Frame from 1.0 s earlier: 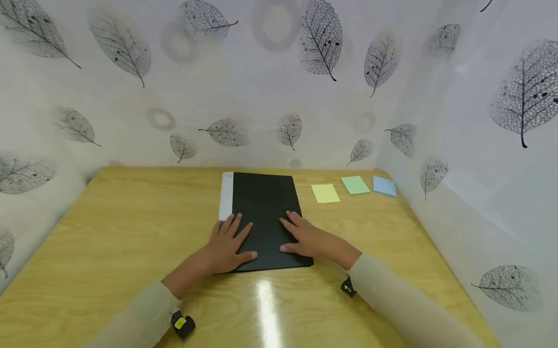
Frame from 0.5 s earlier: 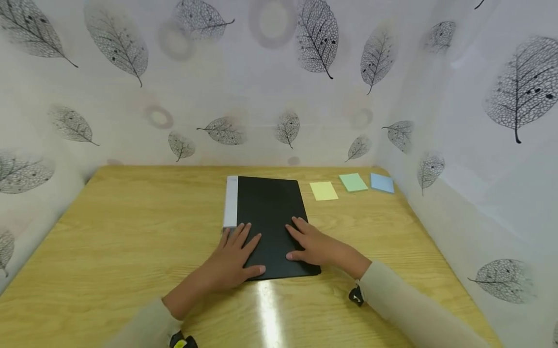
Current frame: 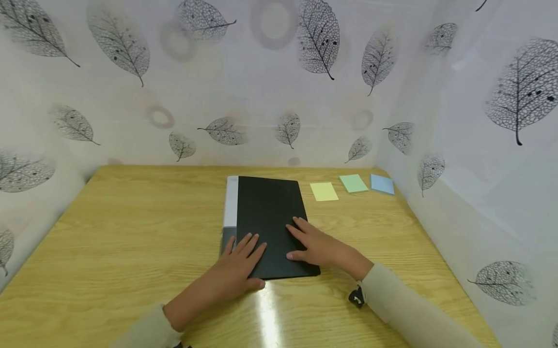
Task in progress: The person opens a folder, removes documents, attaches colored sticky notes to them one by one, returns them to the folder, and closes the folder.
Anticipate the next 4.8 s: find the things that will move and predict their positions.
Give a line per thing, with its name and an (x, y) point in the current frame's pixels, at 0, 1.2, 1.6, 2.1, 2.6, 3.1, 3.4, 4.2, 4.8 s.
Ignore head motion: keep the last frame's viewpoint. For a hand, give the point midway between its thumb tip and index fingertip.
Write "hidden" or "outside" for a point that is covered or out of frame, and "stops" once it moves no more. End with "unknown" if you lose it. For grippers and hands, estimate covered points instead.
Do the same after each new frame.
black folder: (269, 225) (266, 215) (246, 223) (218, 223) (210, 228) stops
left hand: (265, 264) (255, 243) (214, 240) (168, 249) (146, 264) (151, 266) (168, 262) (152, 268) (170, 251)
right hand: (286, 240) (298, 229) (298, 235) stops

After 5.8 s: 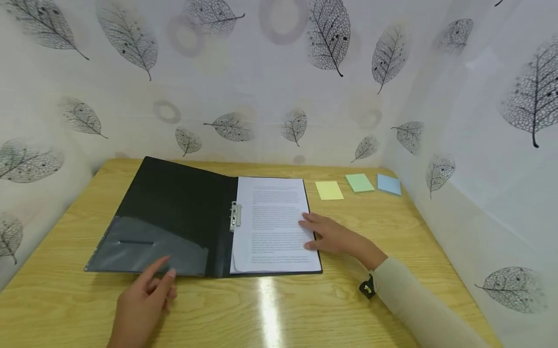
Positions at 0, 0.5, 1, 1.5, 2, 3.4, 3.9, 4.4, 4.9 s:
left hand: (174, 260) (222, 229) (230, 221) (229, 220) (232, 212) (230, 194) (194, 238) (160, 269) (162, 258)

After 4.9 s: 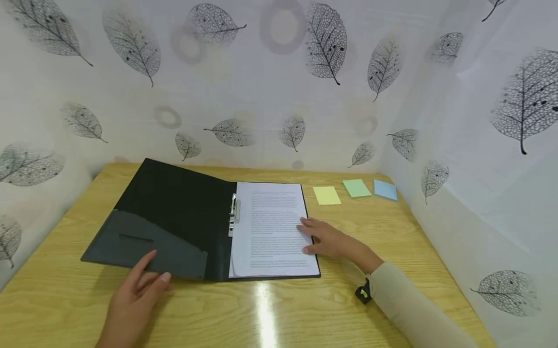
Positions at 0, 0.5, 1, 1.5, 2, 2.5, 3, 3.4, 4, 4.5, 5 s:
black folder: (213, 226) (214, 225) (215, 225) (216, 225) (186, 224) (156, 217) (119, 206) (98, 202) (87, 196) stops
left hand: (161, 261) (186, 254) (190, 256) (186, 253) (148, 248) (117, 241) (66, 225) (35, 220) (19, 219) (26, 224) (221, 225)
right hand: (301, 238) (300, 238) (292, 227) (275, 233) (279, 237) unknown

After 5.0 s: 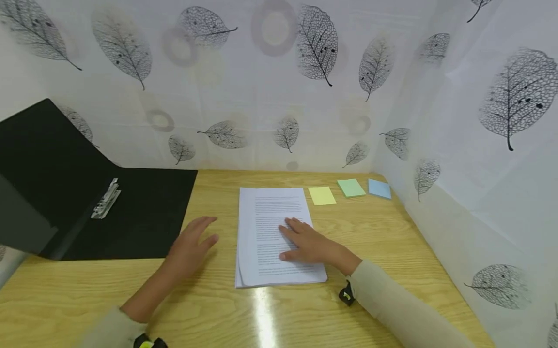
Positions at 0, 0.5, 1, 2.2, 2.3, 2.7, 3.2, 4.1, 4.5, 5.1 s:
yellow sticky note pad: (322, 195) (322, 195) (322, 195) (309, 201) (299, 209) (279, 222) (274, 221) (263, 213) (260, 225) (263, 224)
left hand: (215, 227) (248, 254) (244, 258) (251, 230) (257, 217) (269, 222) (268, 223) (253, 206) (253, 207) (255, 214)

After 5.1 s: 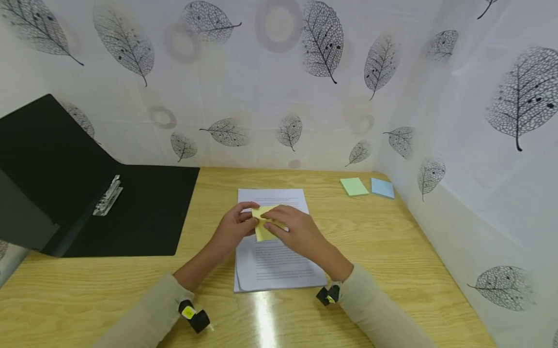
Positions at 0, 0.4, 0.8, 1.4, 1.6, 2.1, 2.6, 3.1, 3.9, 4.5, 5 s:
yellow sticky note pad: (266, 223) (267, 222) (264, 219) (262, 217) (256, 222) (207, 261) (165, 285) (158, 285) (154, 281) stops
single yellow sticky note: hidden hidden (276, 205) (287, 194) (293, 190) (293, 189) (289, 193) (290, 192) (277, 195) (280, 216) (276, 244)
left hand: (258, 213) (255, 209) (252, 207) (249, 206) (243, 212) (195, 246) (150, 269) (145, 268) (269, 190) (268, 199) (261, 229)
right hand: (262, 223) (268, 214) (280, 205) (297, 192) (303, 188) (304, 187) (299, 190) (300, 190) (288, 211) (288, 201) (283, 226)

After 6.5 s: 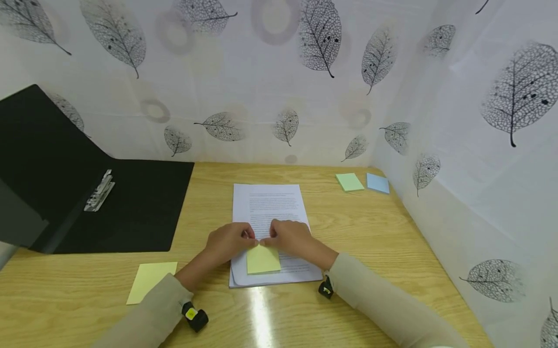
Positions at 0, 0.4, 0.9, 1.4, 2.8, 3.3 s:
green sticky note pad: (350, 182) (350, 182) (350, 182) (350, 182) (344, 181) (312, 186)
left hand: (254, 243) (248, 244) (238, 246) (238, 247) (238, 247) (254, 211)
right hand: (268, 242) (282, 239) (283, 238) (323, 188) (349, 173) (319, 179)

